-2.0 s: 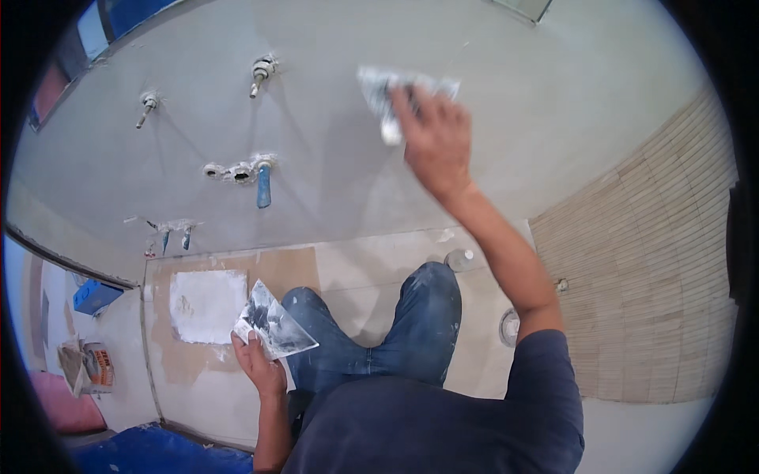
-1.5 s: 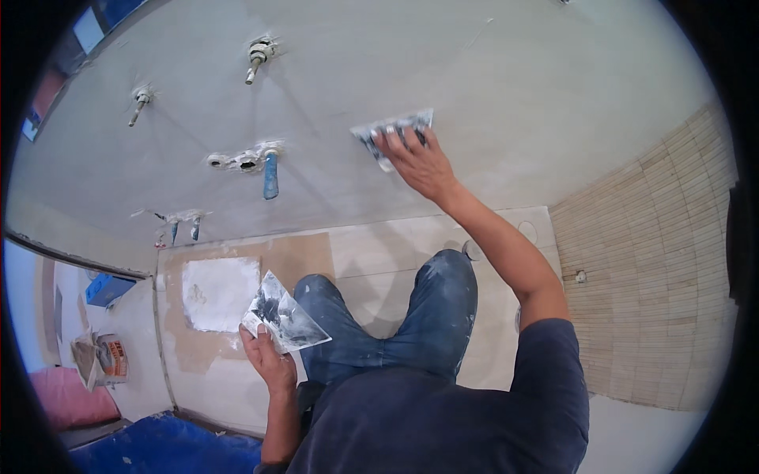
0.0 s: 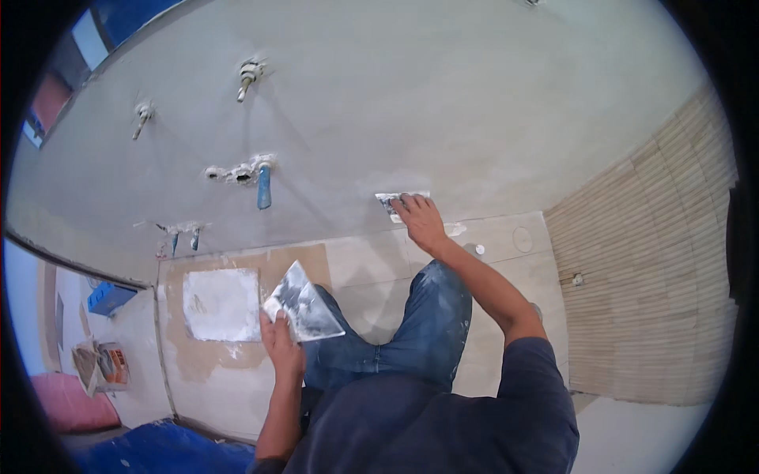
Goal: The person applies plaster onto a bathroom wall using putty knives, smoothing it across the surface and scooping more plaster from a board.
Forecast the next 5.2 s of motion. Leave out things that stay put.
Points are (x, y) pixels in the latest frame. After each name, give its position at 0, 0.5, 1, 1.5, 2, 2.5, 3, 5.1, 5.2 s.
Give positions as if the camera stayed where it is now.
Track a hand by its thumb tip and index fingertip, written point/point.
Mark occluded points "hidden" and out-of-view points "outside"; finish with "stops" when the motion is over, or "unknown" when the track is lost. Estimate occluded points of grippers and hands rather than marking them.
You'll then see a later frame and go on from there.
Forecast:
wide metal putty knife: (401, 203) (384, 295) (385, 247) (490, 49) (424, 179) (500, 36) (437, 157) (402, 241) (390, 248)
wide metal putty knife: (300, 307) (351, 258) (304, 222) (287, 280) (266, 297) (282, 298) (264, 308) (344, 246) (310, 232)
left hand: (277, 310)/(275, 296) (331, 263)/(337, 248) (281, 241)/(266, 220) (260, 294)/(256, 278) (245, 312)/(227, 293) (259, 311)/(248, 292) (244, 321)/(227, 306) (322, 254)/(318, 237) (299, 251)/(278, 236)
right hand: (406, 213)/(394, 196) (394, 311)/(378, 300) (407, 262)/(372, 262) (500, 75)/(480, 39) (433, 193)/(415, 179) (507, 69)/(489, 32) (443, 168)/(427, 156) (429, 257)/(400, 243) (415, 262)/(381, 259)

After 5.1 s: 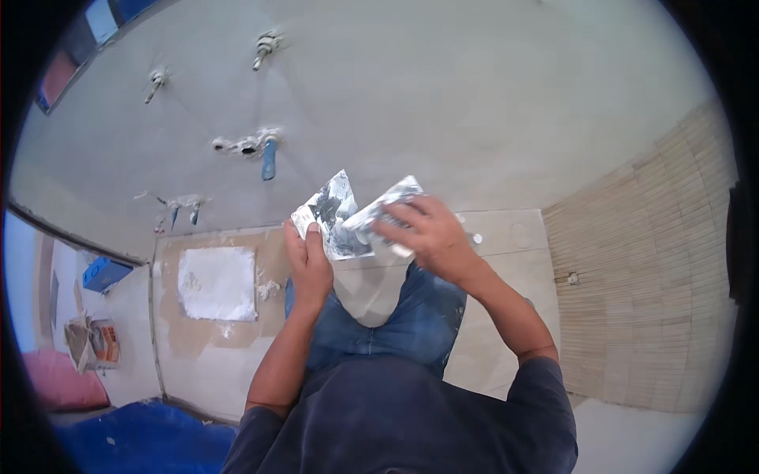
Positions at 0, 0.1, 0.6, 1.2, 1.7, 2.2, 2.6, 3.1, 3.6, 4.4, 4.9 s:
wide metal putty knife: (387, 213) (373, 217) (494, 23) (428, 157) (422, 64) (436, 166) (474, 24) (445, 158) (519, 47) (428, 186) (405, 232)
wide metal putty knife: (331, 218) (299, 203) (267, 249) (255, 270) (260, 274) (258, 277) (272, 271) (268, 273) (320, 266) (334, 249) (343, 230)
left hand: (309, 224)/(307, 209) (287, 220)/(269, 206) (245, 258)/(242, 242) (234, 277)/(227, 261) (236, 283)/(232, 266) (236, 287)/(227, 271) (248, 279)/(242, 264) (246, 279)/(237, 266) (299, 268)/(297, 253) (316, 249)/(315, 234) (326, 229)/(325, 217)
right hand: (414, 232)/(385, 215) (398, 233)/(363, 226) (505, 58)/(484, 15) (434, 167)/(421, 146) (430, 87)/(408, 60) (438, 178)/(425, 159) (490, 42)/(473, 10) (448, 172)/(433, 158) (526, 78)/(512, 40) (430, 203)/(427, 179) (425, 255)/(400, 235)

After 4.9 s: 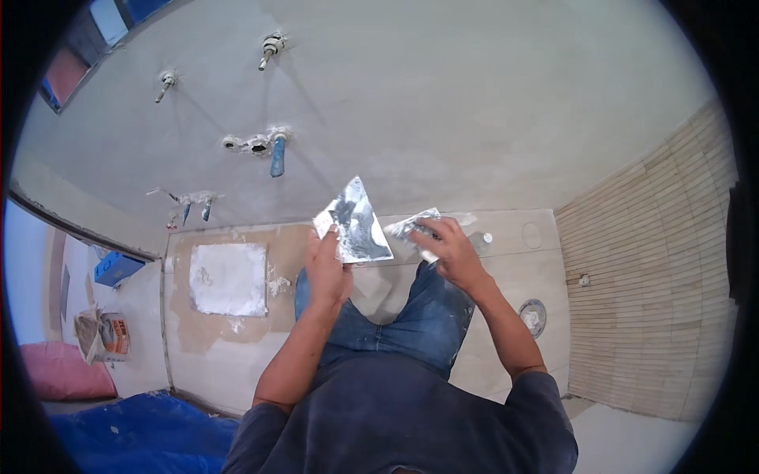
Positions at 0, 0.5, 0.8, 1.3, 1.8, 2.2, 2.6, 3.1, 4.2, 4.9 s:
wide metal putty knife: (415, 229) (439, 187) (534, 142) (428, 152) (445, 100) (543, 124) (483, 133) (432, 104) (508, 158) (493, 153)
wide metal putty knife: (353, 225) (253, 204) (272, 261) (272, 267) (270, 270) (271, 275) (275, 272) (280, 268) (285, 273) (300, 273)
left hand: (337, 224)/(337, 212) (236, 215)/(231, 198) (252, 265)/(243, 245) (251, 272)/(244, 253) (253, 274)/(249, 257) (251, 280)/(241, 260) (254, 276)/(244, 256) (260, 274)/(254, 254) (266, 275)/(261, 254) (279, 275)/(272, 256)
right hand: (435, 252)/(410, 232) (455, 216)/(446, 194) (528, 151)/(535, 140) (436, 166)/(447, 145) (439, 118)/(461, 101) (523, 130)/(545, 113) (478, 145)/(497, 129) (429, 122)/(440, 94) (492, 164)/(514, 151) (477, 149)/(485, 152)

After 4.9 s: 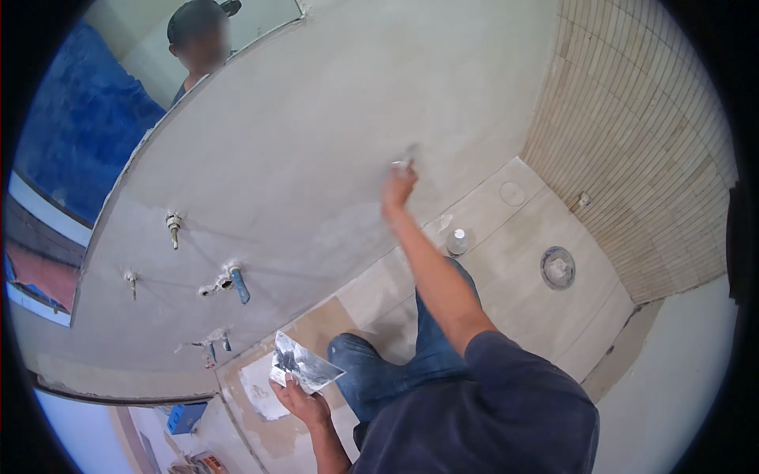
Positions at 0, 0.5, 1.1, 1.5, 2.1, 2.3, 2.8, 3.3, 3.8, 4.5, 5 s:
wide metal putty knife: (407, 160) (312, 352) (340, 266) (185, 245) (103, 359) (132, 353) (235, 368) (266, 398) (257, 398) (254, 396) (249, 392)
wide metal putty knife: (302, 365) (306, 364) (278, 417) outside outside outside (323, 456) (316, 434) stops
left hand: (285, 375)/(275, 363) (296, 373)/(292, 363) (268, 425)/(264, 415) outside outside outside (319, 464)/(314, 459) (313, 444)/(312, 441) stops
right hand: (390, 168)/(401, 163) (327, 347)/(302, 335) (347, 257)/(348, 255) (196, 209)/(187, 241) (72, 327)/(78, 348) (110, 323)/(113, 352) (229, 361)/(231, 361) (267, 394)/(265, 400) (260, 393)/(257, 398) (256, 390)/(255, 396) (245, 383)/(244, 389)

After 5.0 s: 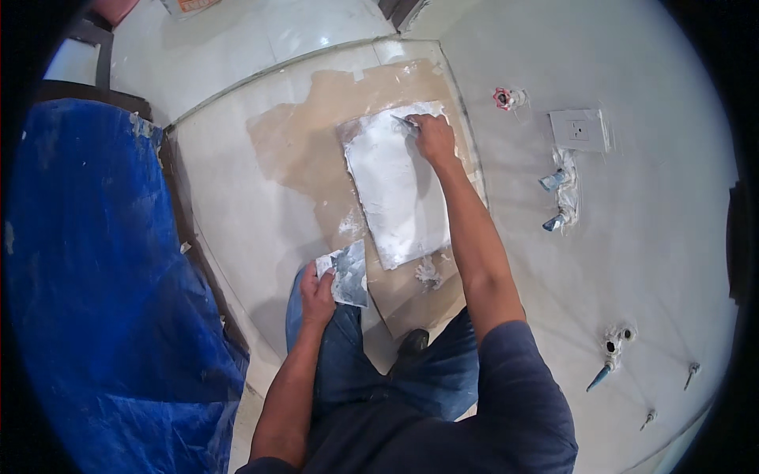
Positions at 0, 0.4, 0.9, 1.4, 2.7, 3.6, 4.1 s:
wide metal putty knife: (407, 123) (389, 148) (386, 196) (413, 239) (532, 328) (522, 365) (540, 402)
wide metal putty knife: (345, 274) (344, 272) (345, 270) (352, 268) (468, 313) (481, 343) (470, 309)
left hand: (330, 268)/(332, 264) (329, 267)/(332, 262) (331, 264)/(332, 259) (338, 257)/(339, 251) (445, 328)/(448, 309) (483, 326)/(505, 319) (480, 300)/(493, 294)
right hand: (428, 130)/(412, 115) (407, 151)/(388, 141) (402, 201)/(388, 195) (429, 244)/(413, 235) (534, 351)/(535, 313) (540, 362)/(533, 340) (559, 407)/(549, 389)

